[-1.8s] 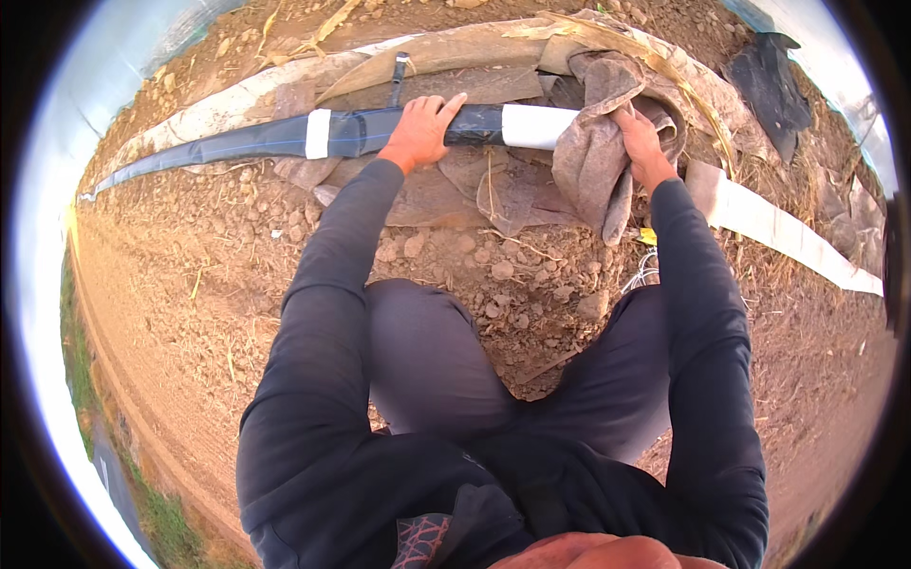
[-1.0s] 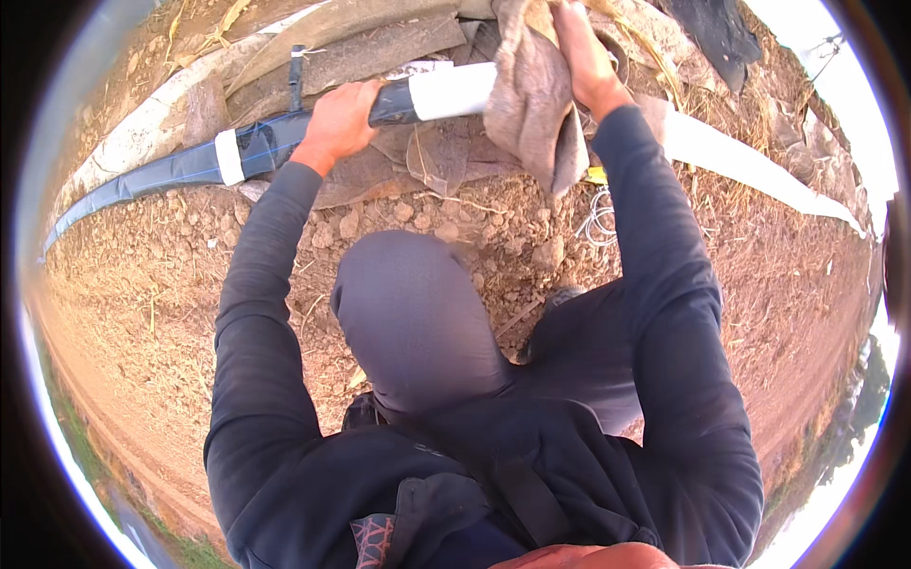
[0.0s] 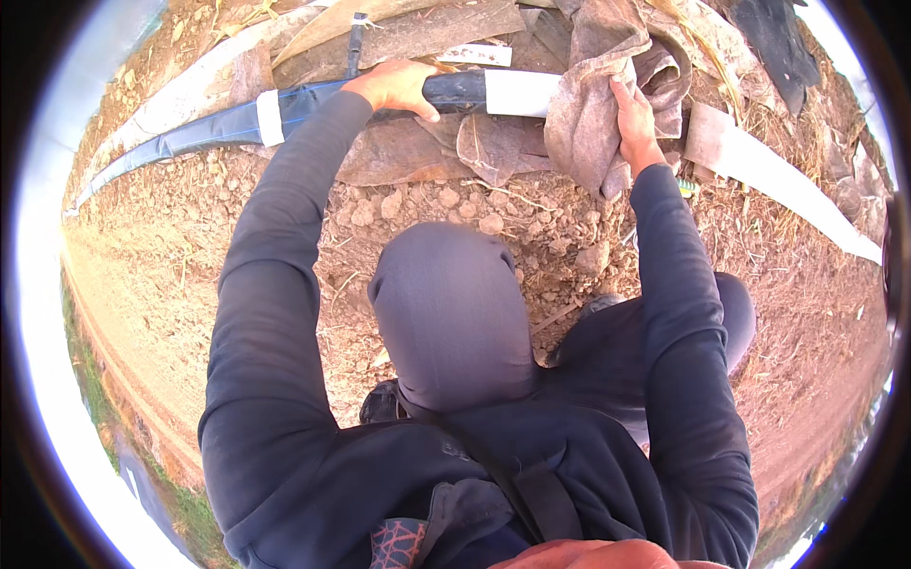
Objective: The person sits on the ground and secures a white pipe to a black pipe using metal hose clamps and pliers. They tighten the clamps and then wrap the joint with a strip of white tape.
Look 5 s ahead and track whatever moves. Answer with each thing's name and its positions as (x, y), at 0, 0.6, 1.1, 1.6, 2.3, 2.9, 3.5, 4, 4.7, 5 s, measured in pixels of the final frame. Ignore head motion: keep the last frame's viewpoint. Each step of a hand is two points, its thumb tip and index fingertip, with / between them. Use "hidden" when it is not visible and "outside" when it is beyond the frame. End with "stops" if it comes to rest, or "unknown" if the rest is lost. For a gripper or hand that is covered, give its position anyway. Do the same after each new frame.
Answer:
black lay-flat hose: (316, 102) (352, 100) (330, 94) (334, 85) (328, 107) (341, 119) (317, 120) (315, 123) (325, 125) (325, 128)
short white pipe: (522, 92) (511, 97) (515, 100) (519, 101) (517, 101) (493, 103) (512, 97) (488, 100) (504, 101) (514, 101)
brown folded fabric: (591, 102) (571, 101) (584, 113) (589, 119) (583, 97) (564, 108) (584, 105) (562, 119) (571, 121) (576, 117)
left hand: (427, 117)/(434, 76) (444, 67)/(433, 74) (425, 117)/(436, 70) (440, 114)/(450, 68) (437, 116)/(441, 74) (459, 126)/(464, 77) (409, 125)/(414, 77) (404, 124)/(407, 78) (425, 120)/(430, 79) (431, 122)/(440, 75)
right hand: (614, 79)/(608, 75) (600, 74)/(605, 67) (609, 75)/(600, 73) (607, 65)/(609, 68) (598, 78)/(597, 77) (625, 67)/(616, 60) (687, 88)/(656, 71) (605, 67)/(596, 58) (586, 63)/(586, 59) (579, 66)/(619, 55)

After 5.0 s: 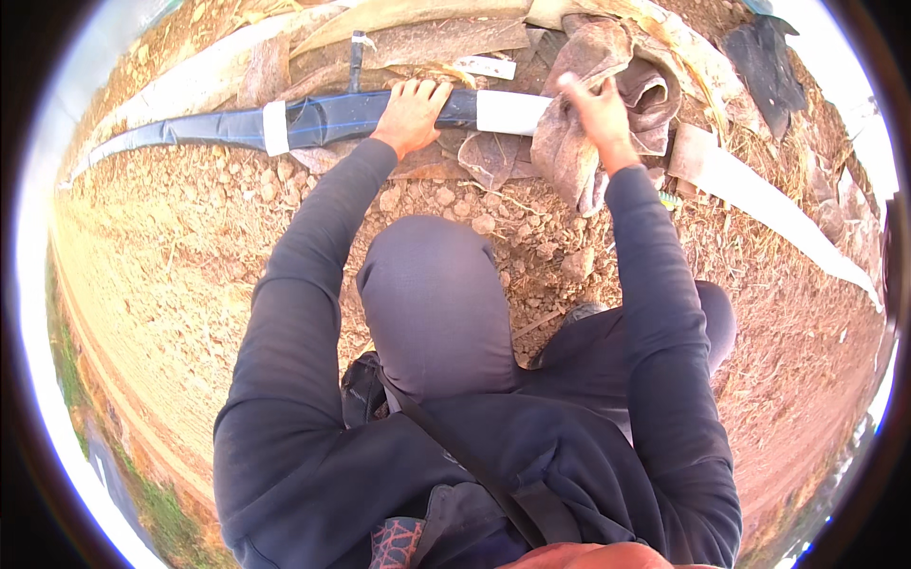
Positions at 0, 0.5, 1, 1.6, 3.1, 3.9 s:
black lay-flat hose: (339, 115) (313, 98) (367, 117) (358, 110) (423, 118) (423, 118)
short white pipe: (512, 112) (508, 62) (525, 141) (535, 132) (558, 137) (558, 137)
brown folded fabric: (569, 131) (620, 78) (622, 89) stops
metal wire hose clamp: hidden (638, 235) (638, 235) (638, 235) (608, 207) (635, 206)
metal wire hose clamp: hidden (635, 247) (635, 247) (635, 247) (600, 211) (622, 244)
left hand: (434, 126)/(448, 82) (406, 102)/(408, 48) (452, 149)/(468, 99) (470, 140)/(478, 98) (588, 179)/(603, 193) (630, 179)/(637, 180)
right hand: (575, 83)/(612, 76) (683, 20)/(685, 13) (695, 162)/(693, 152) (665, 231)/(662, 222) (629, 209)/(626, 213) (669, 201)/(650, 197)

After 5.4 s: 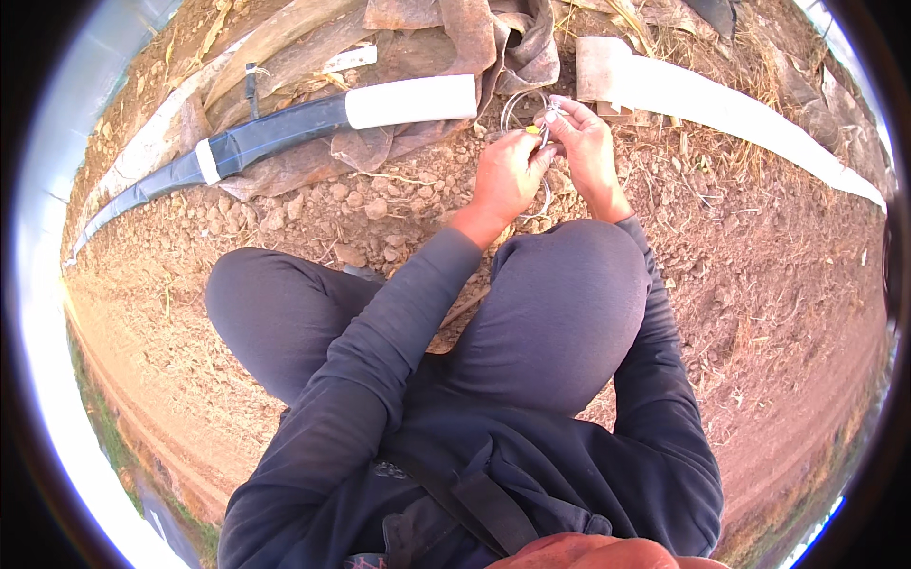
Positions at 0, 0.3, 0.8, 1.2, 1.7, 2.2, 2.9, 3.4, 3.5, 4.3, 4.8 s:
black lay-flat hose: (273, 132) (274, 131) (256, 135) (249, 143) (242, 149) (254, 141) (262, 143) stops
short white pipe: (411, 101) (455, 97) (425, 102) (429, 95) (418, 123) (406, 112) (407, 116) (407, 122) (409, 123) (406, 123) (403, 117)
metal wire hose clamp: (528, 117) (543, 101) (505, 99) (489, 85) (422, 106) (376, 95) (342, 111) (352, 113) (349, 114) (354, 129) (344, 114)
left hand: (551, 148)/(539, 145) (464, 110)/(455, 74) (382, 128)/(401, 75) (398, 116)/(403, 70) (403, 111)/(391, 99) (368, 100)/(372, 121) (334, 133)/(349, 138) (334, 134)/(348, 136) (334, 135)/(348, 135) (329, 132)/(343, 133) (321, 143)/(349, 142)
right hand: (547, 114)/(548, 101) (569, 104)/(564, 98) (519, 87)/(521, 88) (470, 78)/(490, 74) (400, 85)/(424, 96) (379, 86)/(396, 74) (388, 127)/(355, 83) (386, 128)/(346, 84) (387, 130)/(351, 85) (367, 133)/(350, 102) (371, 129)/(348, 101)

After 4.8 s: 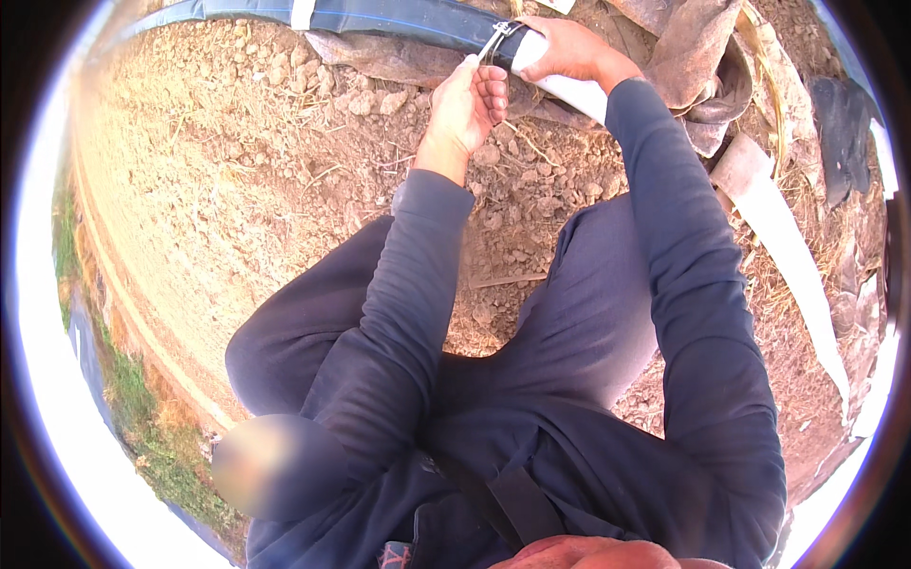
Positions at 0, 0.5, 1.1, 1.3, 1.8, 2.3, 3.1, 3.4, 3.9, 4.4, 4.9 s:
left hand: (465, 55)/(499, 73) (485, 56)/(494, 71) (491, 54)/(488, 67) (477, 50)/(497, 70) (473, 46)/(491, 69) (472, 47)/(491, 69) (485, 54)/(490, 68) (467, 46)/(489, 67) (472, 45)/(491, 64) (493, 54)/(479, 60) (478, 43)/(491, 64)
right hand: (527, 75)/(513, 29) (528, 77)/(512, 31) (527, 76)/(516, 36) (528, 78)/(514, 33) (527, 77)/(512, 34) (522, 75)/(509, 36) (526, 80)/(514, 37) (527, 80)/(517, 39) stops

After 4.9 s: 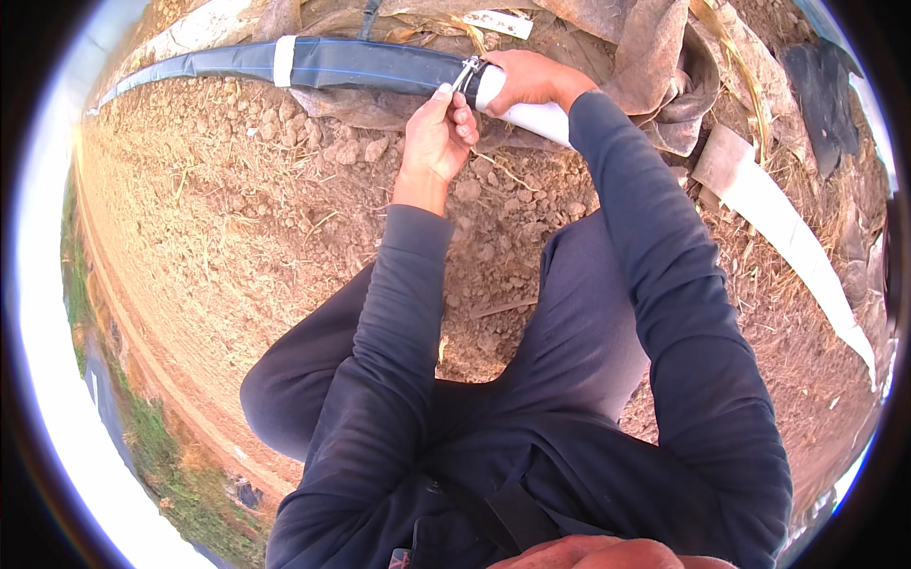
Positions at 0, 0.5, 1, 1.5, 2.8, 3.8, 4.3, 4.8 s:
left hand: (444, 83)/(459, 101) (446, 82)/(467, 101) (463, 115)/(459, 82) (435, 86)/(465, 100) (446, 80)/(447, 98) (456, 80)/(467, 103) (455, 79)/(451, 100) (463, 88)/(444, 99)
right hand: (495, 113)/(485, 79) (498, 110)/(484, 78) (499, 109)/(484, 65) (498, 114)/(482, 74) (494, 114)/(470, 62) (490, 114)/(472, 78) stops

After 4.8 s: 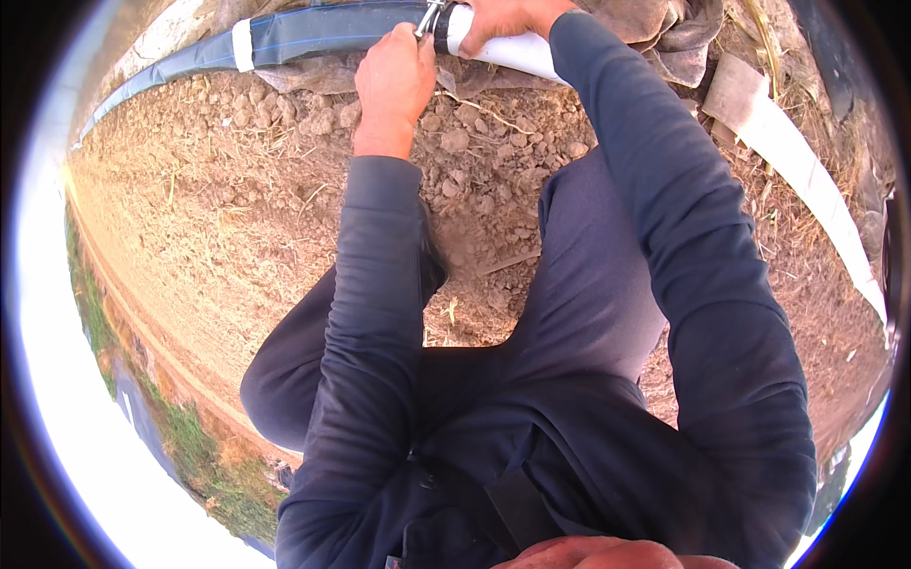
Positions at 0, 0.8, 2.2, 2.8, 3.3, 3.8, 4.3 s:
black lay-flat hose: (330, 28) (328, 28) (312, 32) (301, 32) (301, 33) (311, 30) (314, 30)
short white pipe: (510, 50) (515, 52) (527, 55) (530, 54) (530, 55) (516, 61) (514, 59)
left hand: (432, 34)/(415, 49) (418, 27)/(425, 54) (434, 44)/(429, 55) (438, 30)/(445, 51) (437, 22)/(446, 48) (425, 29)/(424, 51) (422, 35)/(427, 60)
right hand: (467, 56)/(441, 24) (471, 55)/(446, 13) (466, 50)/(445, 14) (480, 52)/(464, 11) (473, 50)/(460, 12) (464, 57)/(449, 18) (466, 57)/(452, 23)

